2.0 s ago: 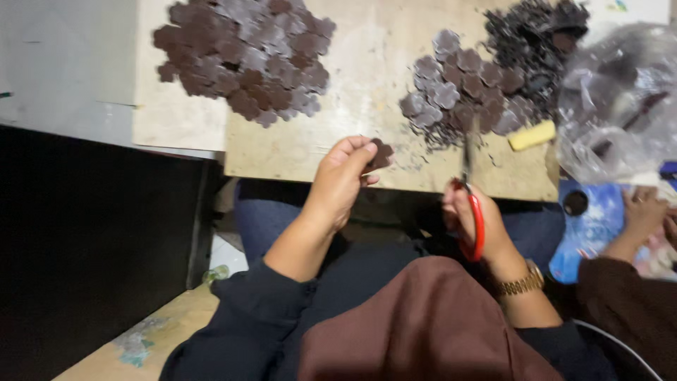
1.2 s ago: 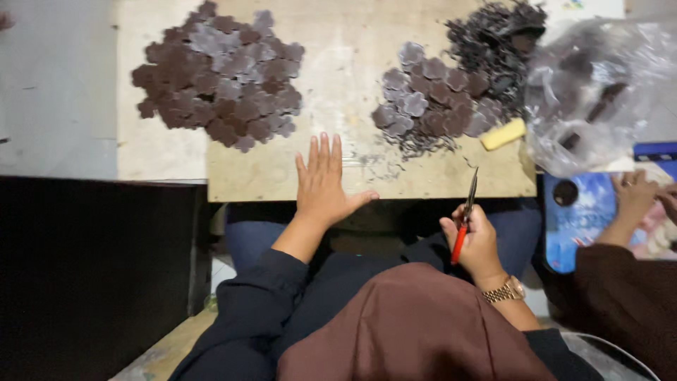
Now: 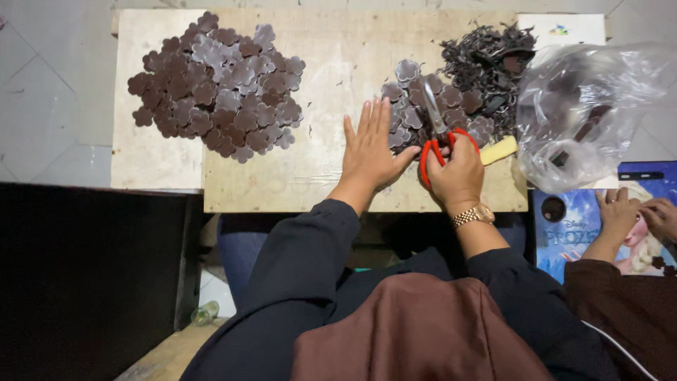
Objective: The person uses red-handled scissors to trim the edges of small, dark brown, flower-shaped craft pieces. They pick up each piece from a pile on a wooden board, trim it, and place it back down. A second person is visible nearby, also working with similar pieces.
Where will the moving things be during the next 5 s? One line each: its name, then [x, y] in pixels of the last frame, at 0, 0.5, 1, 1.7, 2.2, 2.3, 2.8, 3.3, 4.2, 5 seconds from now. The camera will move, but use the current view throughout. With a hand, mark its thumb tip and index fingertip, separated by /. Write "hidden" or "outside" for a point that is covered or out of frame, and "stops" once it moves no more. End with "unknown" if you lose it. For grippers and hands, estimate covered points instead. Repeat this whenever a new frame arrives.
left hand: [417, 149]/[382, 97] [419, 145]/[384, 97] [422, 142]/[387, 94] [422, 141]/[385, 92] [420, 139]/[384, 90] [421, 138]/[384, 89] [420, 139]/[384, 90] [417, 142]/[380, 89] [404, 143]/[373, 90] [429, 122]/[424, 104]

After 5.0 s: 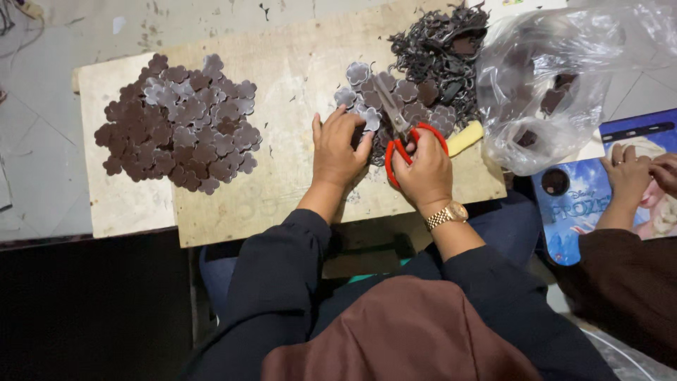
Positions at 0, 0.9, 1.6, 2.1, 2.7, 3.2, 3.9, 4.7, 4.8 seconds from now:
left hand: [375, 127]/[365, 110] [365, 138]/[364, 123] [373, 169]/[357, 147] [362, 137]/[353, 116] [357, 175]/[345, 152] [339, 143]/[327, 125] [350, 158]/[342, 132] [339, 150]/[313, 126] [341, 146]/[320, 125]

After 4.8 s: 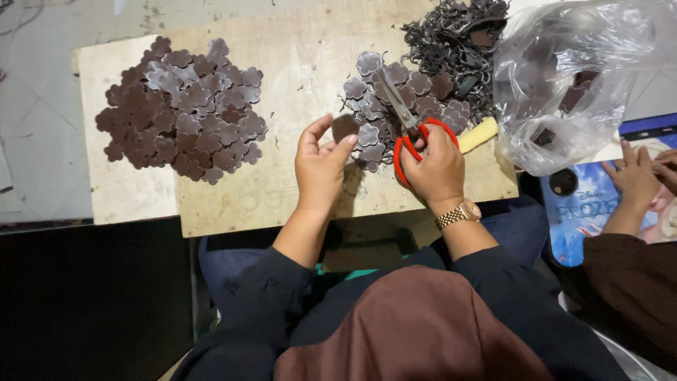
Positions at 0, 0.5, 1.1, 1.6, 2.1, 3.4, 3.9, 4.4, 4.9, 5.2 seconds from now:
red-handled scissors: [410, 122] [413, 124] [428, 126] [422, 123] [419, 124] [415, 123] stops
brown piece with flower outline: [345, 128] [414, 192] [404, 165] [391, 167] [341, 193] [342, 188] [339, 188] [345, 196] stops
left hand: [352, 139]/[330, 118] [393, 194]/[404, 199] [389, 179]/[384, 164] [369, 171]/[376, 158] [339, 159]/[357, 184] [309, 155]/[355, 143] [295, 150]/[363, 138] [325, 180]/[376, 145] [321, 180]/[378, 148] [322, 187]/[382, 150]
right hand: [404, 146]/[420, 134] [407, 148]/[422, 132] [409, 145]/[433, 130] [402, 144]/[425, 133] [406, 144]/[425, 134] [404, 146]/[421, 134] [404, 148]/[419, 133] [408, 145]/[422, 132] [410, 145]/[422, 131] [416, 140]/[424, 129]

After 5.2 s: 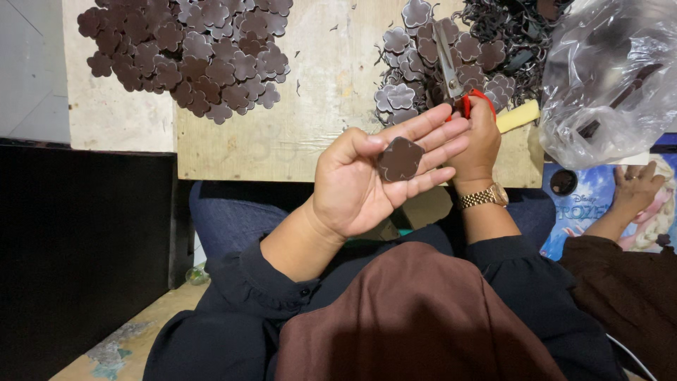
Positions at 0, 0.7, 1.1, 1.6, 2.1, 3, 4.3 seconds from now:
red-handled scissors: [455, 90] [453, 90] [453, 92] [452, 89] [453, 90] [460, 94] [432, 213]
brown piece with flower outline: [400, 159] [415, 139] [361, 145] [353, 151] [358, 147] [336, 161] [411, 166]
left hand: [378, 139]/[446, 109] [399, 128]/[424, 140] [344, 105]/[368, 163] [332, 110]/[424, 100] [332, 104]/[405, 115] [303, 107]/[380, 145] [402, 171]/[400, 165]
right hand: [453, 110]/[464, 100] [440, 116]/[459, 105] [439, 116]/[459, 105] [442, 112]/[462, 102] [438, 111]/[458, 105] [437, 111]/[460, 102] [445, 251]/[404, 202]

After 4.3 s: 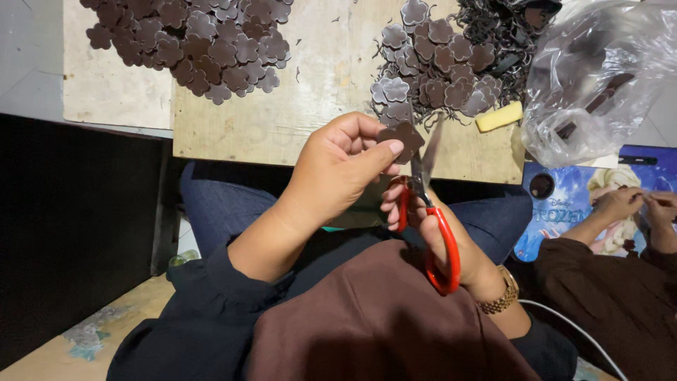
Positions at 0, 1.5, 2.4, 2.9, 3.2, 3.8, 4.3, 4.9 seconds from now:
brown piece with flower outline: [401, 142] [400, 133] [390, 138] [392, 138] [393, 140] [396, 146] [391, 146] [399, 159]
left hand: [392, 146]/[391, 142] [397, 139]/[388, 137] [389, 141]/[383, 137] [391, 143]/[384, 140] [392, 145]/[385, 142] [393, 150]/[388, 147] [394, 149]/[390, 138] [401, 160]/[393, 159]
right hand: [428, 220]/[393, 181] [417, 208]/[386, 200] [413, 212]/[388, 210] [413, 215]/[387, 207] [413, 215]/[389, 206] [419, 218]/[382, 196] [416, 217]/[383, 206] [423, 227]/[379, 190]

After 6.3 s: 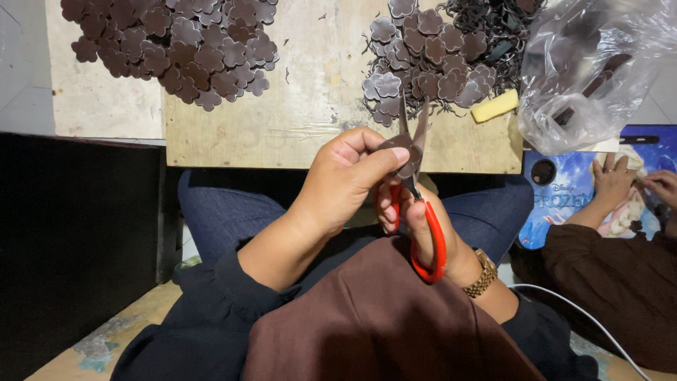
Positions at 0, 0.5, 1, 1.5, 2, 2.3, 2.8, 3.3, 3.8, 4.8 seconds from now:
red-handled scissors: [409, 184] [408, 183] [406, 185] [401, 186] [401, 184] [401, 185] [401, 185] [399, 185] [401, 183] [396, 192]
brown piece with flower outline: [399, 156] [393, 156] [388, 157] [378, 159] [371, 149] [373, 148] [375, 145] [367, 141] [368, 138] [367, 153]
left hand: [399, 153]/[393, 161] [393, 154]/[389, 158] [390, 150]/[390, 154] [381, 153]/[380, 155] [375, 150]/[376, 150] [379, 146]/[376, 148] [381, 142]/[382, 145] [374, 144]/[373, 141] [373, 142]/[377, 145] [378, 159]/[378, 163]
right hand: [419, 208]/[381, 198] [418, 206]/[384, 204] [414, 207]/[387, 210] [413, 216]/[388, 215] [410, 212]/[391, 217] [414, 216]/[382, 215] [408, 205]/[384, 211] [405, 207]/[391, 218] [411, 209]/[381, 208] [413, 225]/[378, 219]

